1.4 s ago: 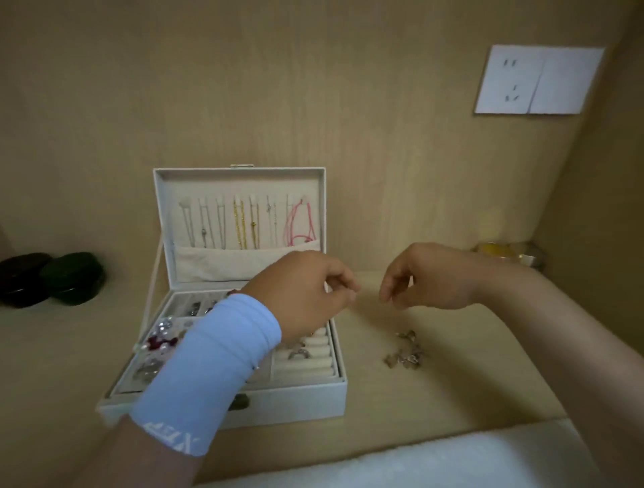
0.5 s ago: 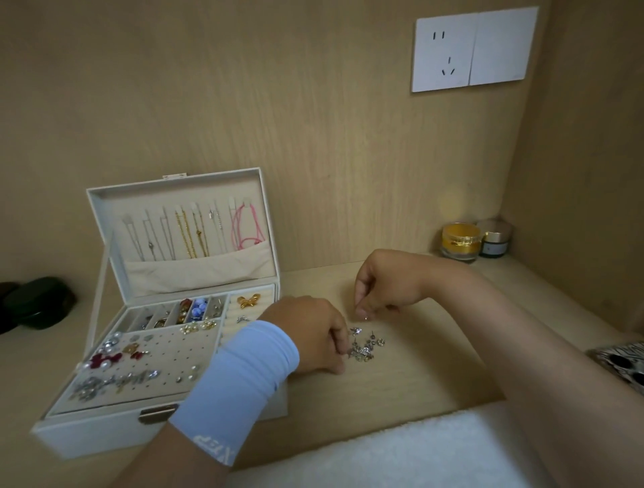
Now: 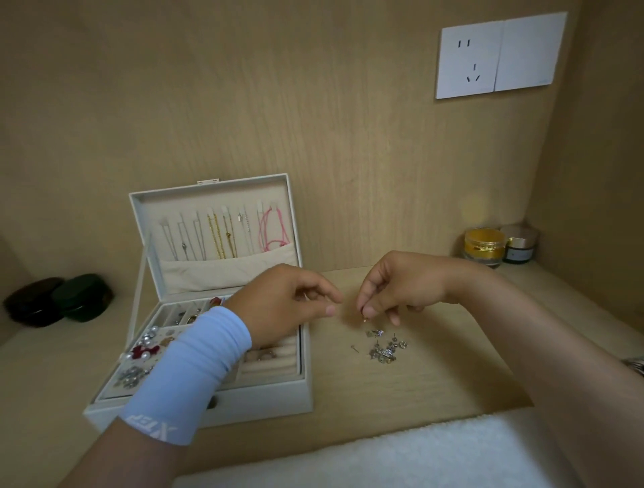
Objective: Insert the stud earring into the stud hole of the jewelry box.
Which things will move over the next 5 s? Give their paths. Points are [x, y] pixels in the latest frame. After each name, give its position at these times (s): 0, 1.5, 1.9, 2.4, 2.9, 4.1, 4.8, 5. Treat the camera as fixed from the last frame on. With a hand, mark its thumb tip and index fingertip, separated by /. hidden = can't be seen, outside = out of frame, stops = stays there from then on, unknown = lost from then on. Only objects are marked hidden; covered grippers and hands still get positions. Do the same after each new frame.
red gem stud earring: [364, 320] [167, 305] [186, 335] [180, 346] stops
gold stud earring: hidden hidden hidden hidden hidden [149, 294] [176, 333] [176, 335]
left hand: [337, 309]/[345, 300] [164, 304]/[167, 306] [167, 309]/[171, 310] [161, 305]/[167, 307] [152, 291]/[158, 294] [150, 297]/[156, 303] [147, 328]/[177, 331] [147, 325]/[176, 331]
right hand: [365, 314]/[359, 311] [153, 319]/[149, 309] [181, 342]/[175, 338] [171, 352]/[166, 347] [154, 315]/[145, 299] [150, 303]/[139, 294] [175, 333]/[176, 337] [173, 339]/[171, 341]

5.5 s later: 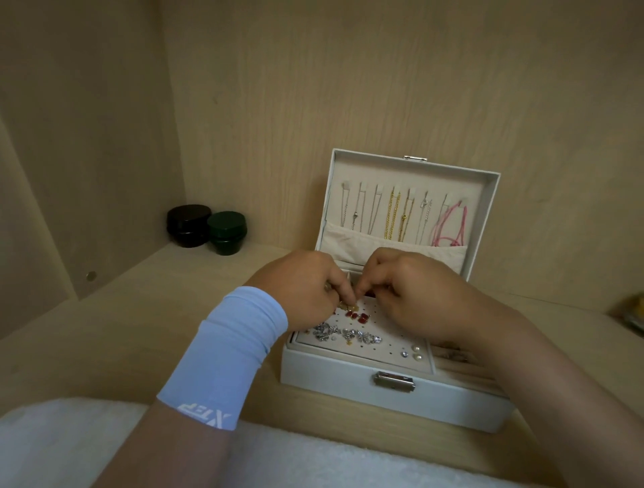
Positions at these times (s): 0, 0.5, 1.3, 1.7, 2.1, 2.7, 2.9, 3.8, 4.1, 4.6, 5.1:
tiny thin stud earring: hidden hidden [527, 381] [522, 348] [516, 310] hidden hidden [373, 265] [372, 271] [368, 266] [357, 336]
left hand: [337, 288]/[362, 300] [345, 282]/[361, 290] [526, 368]/[532, 366] [530, 353]/[525, 359] [511, 296]/[497, 314] [420, 288]/[434, 279] [395, 288]/[417, 268] [367, 264]/[376, 271] [368, 275]/[375, 277] [363, 272]/[370, 276] [343, 272]/[348, 272]
right hand: [374, 288]/[347, 295] [388, 274]/[367, 281] [554, 353]/[545, 352] [533, 354]/[524, 353] [521, 343]/[521, 348] [429, 280]/[428, 268] [397, 284]/[389, 243] [373, 273]/[377, 261] [375, 277]/[373, 272] [374, 269]/[369, 267] [362, 343]/[355, 340]

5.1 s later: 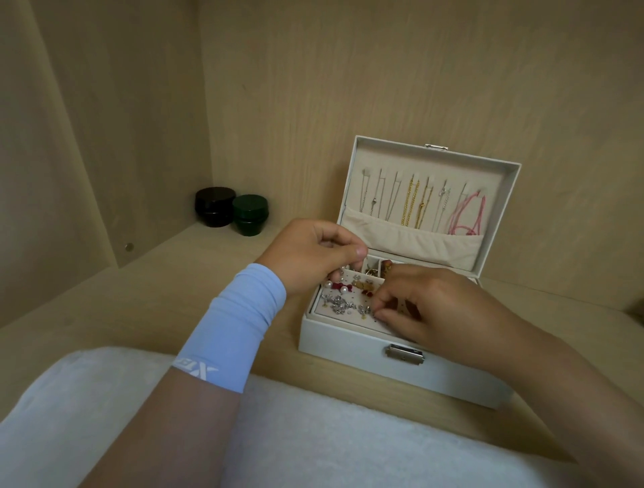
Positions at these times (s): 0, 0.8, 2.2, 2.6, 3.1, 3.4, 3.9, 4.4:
small silver stud earring: hidden [393, 261] [383, 317] hidden hidden hidden hidden hidden
silver crystal stud earring: hidden hidden hidden hidden hidden hidden [574, 330] [474, 304]
left hand: [361, 251]/[366, 251] [396, 262]/[394, 238] [377, 300]/[386, 296] [474, 276]/[483, 282] [552, 350]/[555, 348] [544, 354]/[546, 350] [554, 314]/[557, 324] [454, 261]/[453, 273]
right hand: [376, 317]/[370, 315] [397, 271]/[385, 261] [394, 326]/[381, 330] [520, 292]/[511, 290] [563, 359]/[556, 354] [561, 354]/[572, 356] [574, 328]/[577, 333] [471, 300]/[470, 304]

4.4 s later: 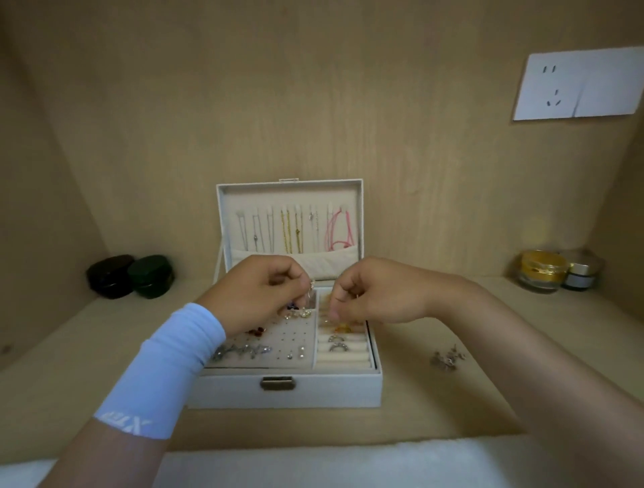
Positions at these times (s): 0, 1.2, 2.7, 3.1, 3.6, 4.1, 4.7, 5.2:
square silver stud earring: hidden [259, 269] [259, 280] [261, 287] [274, 312] [267, 323] [265, 333] [255, 340]
silver crystal stud earring: [327, 319] [294, 330] stops
left hand: [307, 283]/[308, 294] [254, 269]/[262, 281] [243, 279]/[250, 281] [258, 288]/[269, 283] [254, 306]/[263, 301] [259, 323]/[266, 323] [258, 324]/[265, 324] [243, 309]/[250, 310]
right hand: [329, 315]/[331, 318] [260, 274]/[256, 259] [263, 281]/[263, 281] [262, 292]/[265, 296] [279, 314]/[279, 315] [272, 327]/[274, 327] [270, 335]/[263, 337] [255, 345]/[249, 342]

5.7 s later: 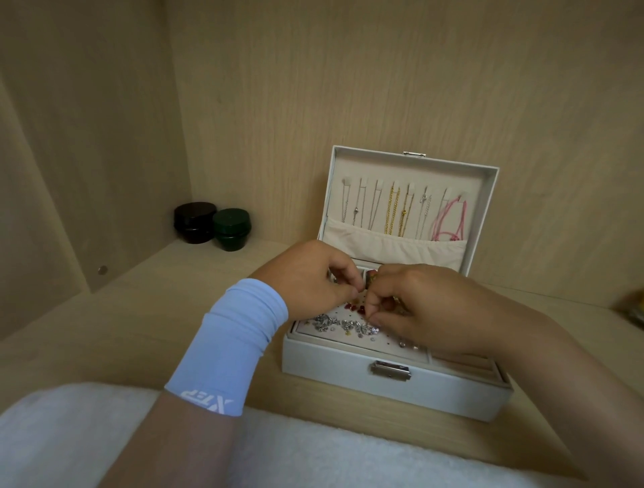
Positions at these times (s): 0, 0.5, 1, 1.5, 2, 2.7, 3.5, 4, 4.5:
small pale round stud earring: hidden hidden [375, 269] [382, 254] [389, 337] stops
silver crystal stud earring: [406, 317] [406, 317] [406, 317] [406, 317] hidden hidden [393, 270] [384, 251] [382, 255]
left hand: [358, 288]/[367, 289] [357, 288]/[366, 289] [376, 274]/[382, 272] [377, 257]/[385, 261] [376, 295]/[383, 295] [377, 293]/[385, 298] [388, 270]/[393, 267] [372, 255]/[381, 259] [374, 261]/[382, 266]
right hand: [371, 320]/[369, 320] [369, 326]/[355, 321] [381, 271]/[376, 274] [387, 256]/[382, 253] [388, 332]/[382, 331] [389, 322]/[381, 310] [396, 269]/[392, 269] [380, 264]/[378, 237] [384, 262]/[378, 253]

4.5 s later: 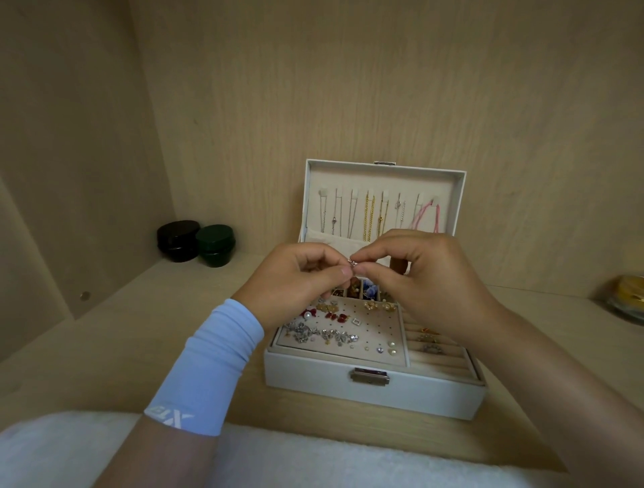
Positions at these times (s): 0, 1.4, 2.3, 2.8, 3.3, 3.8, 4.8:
silver crystal stud earring: [353, 264] [368, 340] hidden hidden hidden hidden [367, 340]
sparkly oval stud earring: hidden hidden hidden [568, 379] [568, 379] [559, 380] [412, 244]
left hand: [347, 270]/[355, 275] [355, 321]/[361, 325] [541, 351]/[550, 354] [526, 351]/[526, 350] [559, 316]/[539, 305] [535, 325]/[548, 327] [393, 255]/[403, 262]
right hand: [356, 270]/[350, 262] [373, 330]/[365, 333] [567, 372]/[540, 358] [554, 356]/[550, 355] [542, 305]/[534, 311] [565, 388]/[548, 372] [415, 243]/[392, 244]

